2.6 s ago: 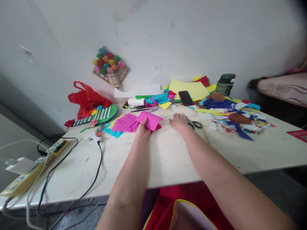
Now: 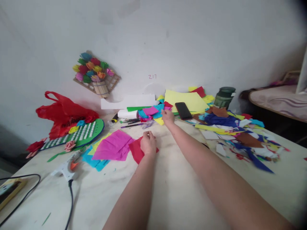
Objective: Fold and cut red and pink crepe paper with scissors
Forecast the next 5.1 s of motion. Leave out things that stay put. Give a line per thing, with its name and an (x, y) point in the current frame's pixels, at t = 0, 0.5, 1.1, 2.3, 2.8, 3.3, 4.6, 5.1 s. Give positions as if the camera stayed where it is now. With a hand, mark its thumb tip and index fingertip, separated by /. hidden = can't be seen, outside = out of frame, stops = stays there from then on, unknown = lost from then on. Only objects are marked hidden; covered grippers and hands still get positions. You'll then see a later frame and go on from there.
black smartphone: (183, 111) (182, 109) (182, 109) (160, 108) (162, 110) stops
left hand: (150, 132)/(151, 133) (151, 132)/(151, 134) (152, 132)/(151, 134) (152, 135)/(151, 133) (152, 134)/(150, 133) (153, 134)/(151, 133) (153, 134)/(152, 133) (161, 133)/(156, 132)
right hand: (163, 110)/(162, 115) (179, 115)/(187, 110) (179, 116)/(187, 111) (160, 112)/(165, 106) (181, 111)/(182, 110) unknown

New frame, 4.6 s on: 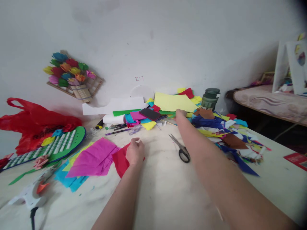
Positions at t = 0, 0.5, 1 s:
left hand: (140, 141)/(139, 140) (148, 139)/(143, 138) (152, 132)/(151, 130)

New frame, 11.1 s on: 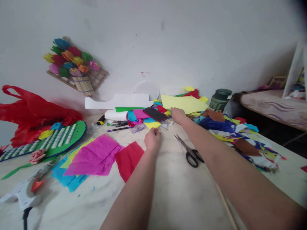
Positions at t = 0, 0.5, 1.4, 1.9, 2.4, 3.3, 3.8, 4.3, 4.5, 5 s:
red crepe paper piece: (129, 160) (129, 160) (129, 160) (129, 160) (129, 160) (139, 154) (139, 159) (144, 156) (148, 163) (147, 159)
left hand: (158, 133)/(158, 130) (158, 133)/(158, 130) (157, 132)/(158, 130) (156, 125)/(157, 127) unknown
right hand: (174, 113)/(172, 111) (178, 111)/(176, 109) (177, 118)/(174, 114) (163, 124)/(166, 124) (156, 141)/(155, 139) (147, 150)/(148, 150) (146, 149)/(151, 151) (151, 141)/(148, 142) (152, 143)/(151, 143) (154, 141)/(158, 142)

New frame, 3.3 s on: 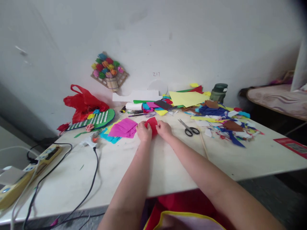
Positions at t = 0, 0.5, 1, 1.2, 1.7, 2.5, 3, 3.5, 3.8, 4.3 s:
red crepe paper piece: (152, 125) (153, 126) (156, 123) (158, 126) (157, 126) (154, 127) (156, 129) (156, 125) (157, 125) (159, 128)
left hand: (148, 124)/(146, 122) (149, 120)/(154, 122) (154, 123)/(153, 124) (157, 126)/(156, 127) (155, 126)/(152, 127) (150, 123)/(147, 127) (145, 120)/(150, 123) (152, 128)/(152, 123) (152, 128)/(152, 124) (151, 129)/(152, 127)
right hand: (157, 126)/(158, 126) (157, 123)/(159, 124) (160, 116)/(158, 119) (161, 118)/(160, 119) (162, 119)/(165, 120) (161, 124)/(160, 123) (162, 125)/(160, 124) (162, 123)/(161, 122) (163, 123)/(162, 122) (166, 123)/(165, 122)

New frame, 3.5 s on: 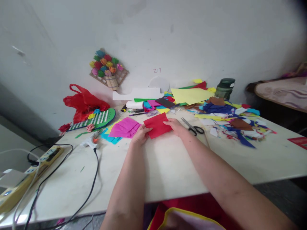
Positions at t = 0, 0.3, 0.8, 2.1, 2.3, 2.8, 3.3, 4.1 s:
left hand: (154, 128)/(154, 122) (153, 128)/(153, 124) (153, 129)/(153, 126) (154, 126)/(154, 126) (151, 127)/(152, 125) (151, 125)/(153, 126) (157, 129)/(158, 122) (150, 122)/(148, 126)
right hand: (163, 123)/(163, 122) (165, 123)/(164, 121) (168, 122)/(167, 121) (161, 124)/(161, 123) (163, 125)/(162, 123) (165, 128)/(163, 127) (157, 126)/(161, 131) (159, 126)/(161, 130)

